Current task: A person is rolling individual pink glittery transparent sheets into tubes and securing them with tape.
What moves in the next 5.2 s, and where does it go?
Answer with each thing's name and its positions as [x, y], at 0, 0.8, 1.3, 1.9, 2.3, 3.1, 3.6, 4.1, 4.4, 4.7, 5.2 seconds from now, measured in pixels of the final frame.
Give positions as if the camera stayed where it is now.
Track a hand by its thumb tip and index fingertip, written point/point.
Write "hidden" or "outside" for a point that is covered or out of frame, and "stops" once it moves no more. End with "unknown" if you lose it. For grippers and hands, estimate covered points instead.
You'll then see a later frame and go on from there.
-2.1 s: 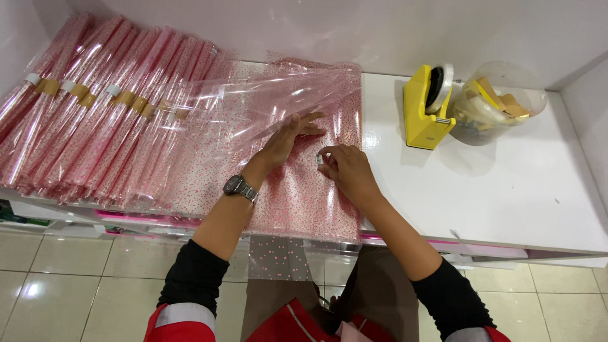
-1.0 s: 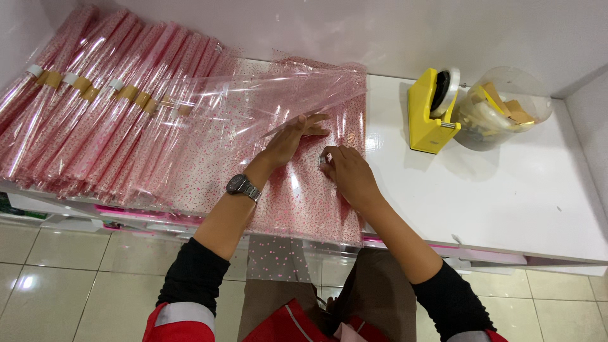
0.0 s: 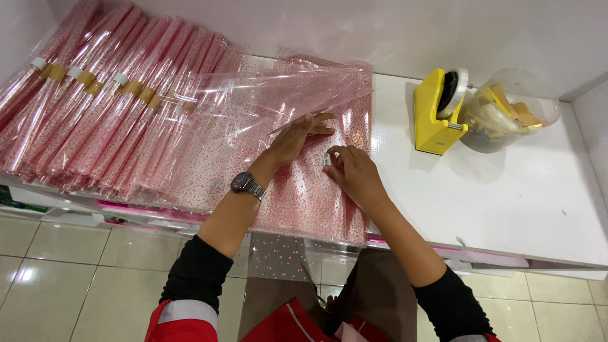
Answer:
right hand: [326, 168]/[329, 152] [330, 155]/[332, 152] [329, 156]/[332, 154] [334, 157]/[328, 154] [336, 156]/[331, 157] [335, 163]/[331, 155] [336, 166]/[332, 155] [334, 168]/[332, 163] [330, 158]/[333, 154] [329, 155]/[334, 154] [333, 153]/[334, 149]

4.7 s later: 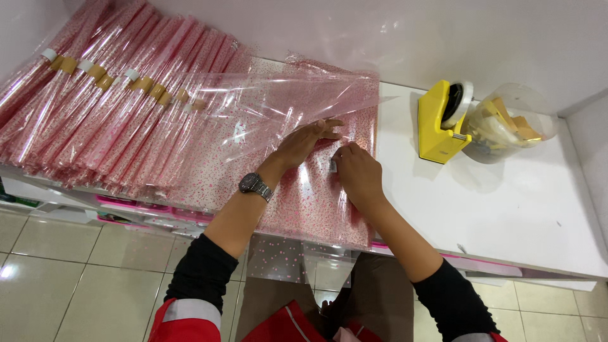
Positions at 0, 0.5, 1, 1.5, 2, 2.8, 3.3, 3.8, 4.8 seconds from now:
small white barcode sticker: [333, 165] [335, 163] [333, 165] [335, 164] [335, 166] [340, 169] [445, 208] [470, 246] [465, 245]
right hand: [335, 158]/[340, 158] [341, 157]/[341, 153] [337, 158]/[337, 154] [344, 155]/[340, 141] [339, 161]/[337, 158] [343, 171]/[343, 170] [444, 206]/[448, 201] [472, 249]/[475, 246] [337, 168]/[332, 163]

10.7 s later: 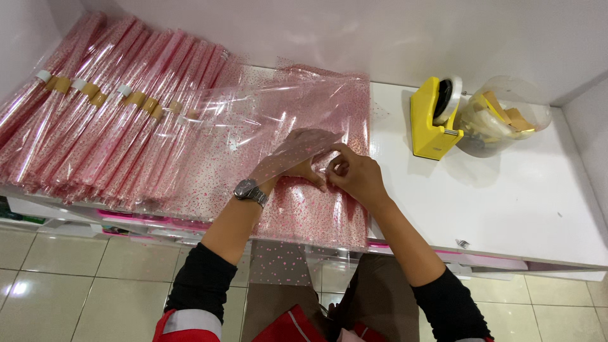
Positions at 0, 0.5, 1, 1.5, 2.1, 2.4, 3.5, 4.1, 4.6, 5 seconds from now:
pink glittery transparent sheet: [266, 147] [266, 148] [266, 146] [267, 148] [273, 147] [269, 148] [269, 164] [292, 186] [290, 182] [296, 180]
small white sticker scrap: [330, 171] [328, 170] [333, 166] [381, 183] [470, 240] [475, 242] [464, 244] stops
left hand: [334, 190]/[338, 137] [331, 190]/[337, 144] [336, 189]/[340, 135] [335, 192]/[338, 136] [325, 193]/[342, 135] [324, 193]/[340, 136] [292, 112]/[310, 93] [279, 159]/[281, 139] [329, 283]/[317, 211] [284, 245]/[299, 219]
right hand: [332, 175]/[328, 153] [333, 172]/[333, 154] [337, 168]/[337, 156] [382, 185]/[396, 164] [472, 244]/[484, 226] [476, 245]/[490, 226] [337, 267]/[324, 264] [425, 217]/[421, 217] [395, 216]/[398, 171] [392, 240]/[389, 192]

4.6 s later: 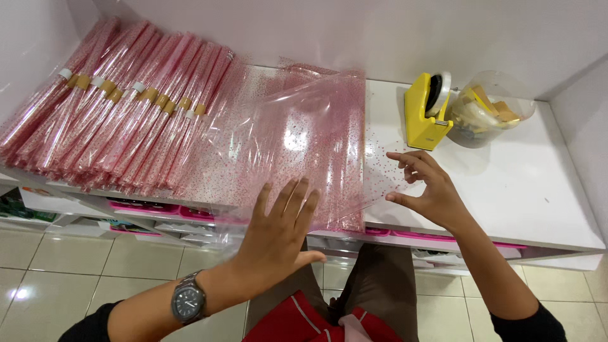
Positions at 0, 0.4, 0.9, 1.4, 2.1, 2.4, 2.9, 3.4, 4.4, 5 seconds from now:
pink glittery transparent sheet: [290, 166] [295, 167] [300, 161] [307, 155] [310, 155] [311, 157] [318, 154] [322, 155] [325, 166] [328, 171]
left hand: [327, 258]/[315, 190] [285, 227]/[298, 202] [280, 229]/[290, 214] [279, 200]/[286, 204] [253, 173]/[244, 142] [305, 238]/[320, 200] [294, 208]/[310, 193] [283, 203]/[294, 194] [285, 204]/[294, 194] [291, 195]/[296, 197]
right hand: [387, 197]/[389, 156] [385, 221]/[382, 176] [369, 207]/[363, 201] [373, 222]/[360, 206] [381, 212]/[368, 201] [377, 224]/[364, 211] [377, 215]/[354, 192] [379, 211]/[363, 195] [383, 208]/[375, 192] [379, 209]/[374, 194]

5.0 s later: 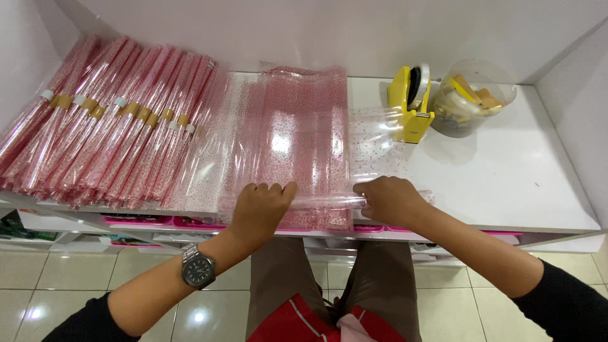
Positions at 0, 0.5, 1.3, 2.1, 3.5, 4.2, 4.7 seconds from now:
pink glittery transparent sheet: [313, 173] [317, 177] [321, 180] [322, 174] [329, 187] [327, 182] [330, 191]
left hand: [277, 200]/[282, 201] [281, 214]/[281, 210] [311, 201]/[317, 170] [337, 178]/[328, 159] [302, 197]/[306, 192] [309, 194]/[305, 188] [321, 206]/[312, 199]
right hand: [367, 207]/[362, 191] [374, 191]/[367, 182] [374, 195]/[362, 187] [372, 200]/[363, 187] [368, 204]/[366, 190] [378, 186]/[376, 160] [361, 198]/[363, 169]

